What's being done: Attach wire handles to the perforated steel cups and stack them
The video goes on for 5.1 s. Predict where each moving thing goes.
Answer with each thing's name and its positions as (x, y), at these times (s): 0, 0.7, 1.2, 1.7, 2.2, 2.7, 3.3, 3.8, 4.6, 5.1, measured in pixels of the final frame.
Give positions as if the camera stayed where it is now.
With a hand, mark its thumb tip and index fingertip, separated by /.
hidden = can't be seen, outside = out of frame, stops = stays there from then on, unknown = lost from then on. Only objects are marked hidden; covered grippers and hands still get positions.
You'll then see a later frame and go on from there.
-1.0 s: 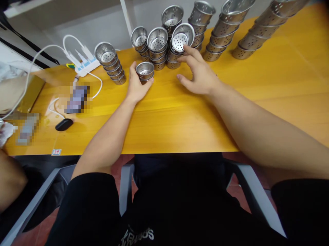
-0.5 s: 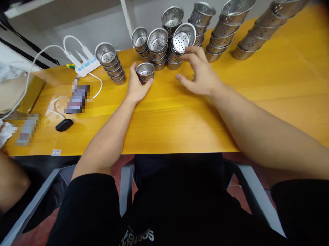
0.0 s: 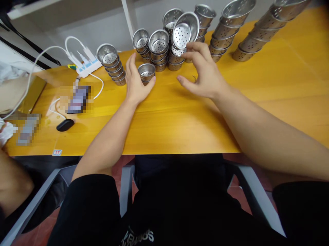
perforated steel cup: (186, 30) (163, 75) (165, 80) (165, 81) (163, 79) (136, 60) (143, 65) (146, 68) stops
short stack of steel cups: (147, 74) (147, 74) (147, 74) (147, 74) (147, 74) (147, 74) (147, 74) (147, 74) (147, 74) (148, 81)
left hand: (154, 76)/(136, 50) (167, 92)/(163, 64) (167, 97)/(168, 71) (168, 97)/(169, 71) (167, 96)/(167, 68) (144, 71)/(127, 47) (151, 73)/(140, 58) (152, 76)/(144, 62) (150, 76)/(143, 65) (157, 78)/(143, 58)
right hand: (177, 80)/(174, 57) (166, 95)/(161, 79) (165, 98)/(163, 82) (168, 97)/(166, 85) (169, 93)/(167, 78) (178, 93)/(186, 87) (178, 91)/(178, 87) stops

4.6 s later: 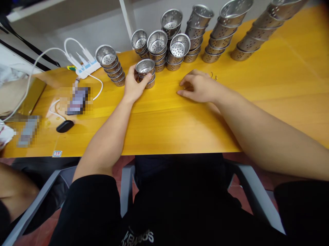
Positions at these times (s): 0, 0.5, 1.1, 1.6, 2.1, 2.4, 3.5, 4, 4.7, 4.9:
perforated steel cup: (179, 46) (179, 46) (180, 47) (180, 46) (182, 47) (182, 50) (158, 67) (165, 74) (164, 77) (164, 80)
left hand: (150, 77)/(142, 66) (156, 78)/(142, 59) (152, 74)/(133, 50) (153, 75)/(136, 52) (154, 75)/(138, 54) (153, 75)/(139, 56) (160, 83)/(155, 54) (164, 89)/(168, 62) (164, 95)/(167, 65) (162, 96)/(167, 67)
right hand: (178, 93)/(179, 88) (178, 93)/(179, 87) (172, 83)/(169, 68) (176, 76)/(166, 73) (173, 80)/(166, 71) (171, 87)/(169, 70) (163, 99)/(156, 81) (168, 94)/(160, 74) (167, 97)/(162, 82) (166, 96)/(162, 86)

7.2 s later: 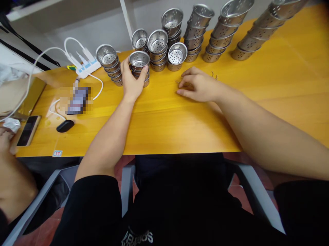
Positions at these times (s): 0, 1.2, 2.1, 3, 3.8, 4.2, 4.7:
perforated steel cup: (177, 55) (182, 59) (167, 72) (166, 77) (154, 63) (135, 51) (138, 55)
perforated steel cup: (175, 66) (177, 74) (161, 84) (164, 84) stops
thin wire handle: hidden hidden hidden (173, 76) (184, 72) (179, 82) (177, 84)
left hand: (146, 68)/(134, 56) (167, 83)/(167, 73) (170, 90)/(166, 61) (172, 89)/(170, 66) (163, 79)/(149, 46) (146, 59)/(126, 37) (147, 64)/(131, 43)
right hand: (175, 95)/(178, 89) (176, 74)/(175, 72) (167, 93)/(161, 86) (172, 82)/(167, 79) (181, 72)/(184, 75) (178, 82)/(185, 79) (179, 86)/(181, 84)

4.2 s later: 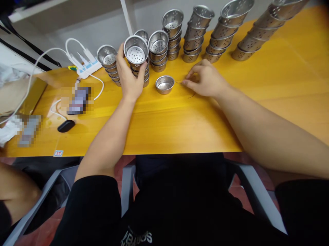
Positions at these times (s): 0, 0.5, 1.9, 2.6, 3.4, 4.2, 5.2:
perforated steel cup: (136, 52) (138, 55) (137, 54) (127, 53) (117, 52) stops
short stack of steel cups: (145, 81) (145, 81) (140, 78) (131, 76) (126, 75) stops
left hand: (146, 60)/(127, 37) (148, 64)/(132, 43) (173, 89)/(174, 77) (156, 80)/(150, 67) (167, 92)/(161, 71) (171, 97)/(172, 74) (174, 96)/(172, 74)
right hand: (179, 83)/(186, 80) (179, 87)/(182, 84) (178, 89)/(181, 86) (176, 91)/(181, 86) (177, 89)/(180, 84) (168, 97)/(167, 92) (164, 96)/(167, 88)

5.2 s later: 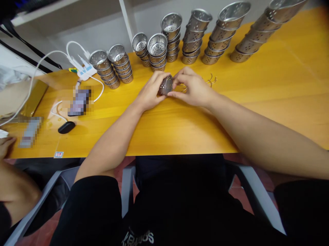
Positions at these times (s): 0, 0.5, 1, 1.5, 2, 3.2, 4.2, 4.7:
perforated steel cup: (166, 85) (165, 85) (159, 85) (160, 86) (160, 86) hidden hidden hidden
perforated steel cup: (157, 46) (157, 46) (157, 46) (157, 46) (158, 47) (163, 74) (161, 81) (161, 82)
perforated steel cup: hidden hidden hidden hidden (156, 59) (155, 84) (153, 87) (153, 88)
left hand: (173, 97)/(171, 76) (172, 97)/(170, 75) (163, 92)/(156, 76) (165, 93)/(156, 76) (159, 85)/(153, 76) (163, 91)/(157, 63) (167, 97)/(163, 70) (167, 97)/(164, 70)
right hand: (163, 97)/(166, 89) (165, 94)/(168, 90) (178, 88)/(189, 85) (175, 78)/(174, 67) (161, 67)/(157, 53) (160, 95)/(158, 75) (166, 97)/(167, 89) (169, 93)/(170, 88)

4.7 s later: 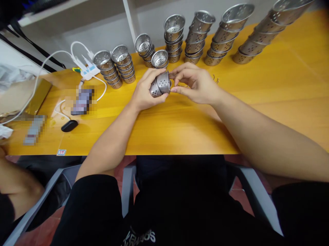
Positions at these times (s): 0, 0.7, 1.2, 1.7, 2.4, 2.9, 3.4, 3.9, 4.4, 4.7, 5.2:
perforated steel cup: (163, 82) (158, 70) (165, 73) (169, 76) (166, 82) stops
perforated steel cup: (155, 88) (149, 82) (151, 84) (149, 81) (143, 74) (147, 74) (147, 75) (148, 75) stops
left hand: (169, 98)/(166, 71) (160, 84)/(153, 61) (162, 86)/(158, 67) (146, 67)/(146, 79) (150, 75)/(139, 67) (160, 80)/(144, 64) (161, 80)/(145, 65) (161, 81)/(146, 66) stops
right hand: (171, 93)/(172, 89) (174, 90)/(185, 85) (167, 86)/(167, 80) (169, 85)/(171, 80) (164, 90)/(167, 86) (162, 95)/(162, 88) (162, 96)/(163, 87) (162, 96)/(164, 87) stops

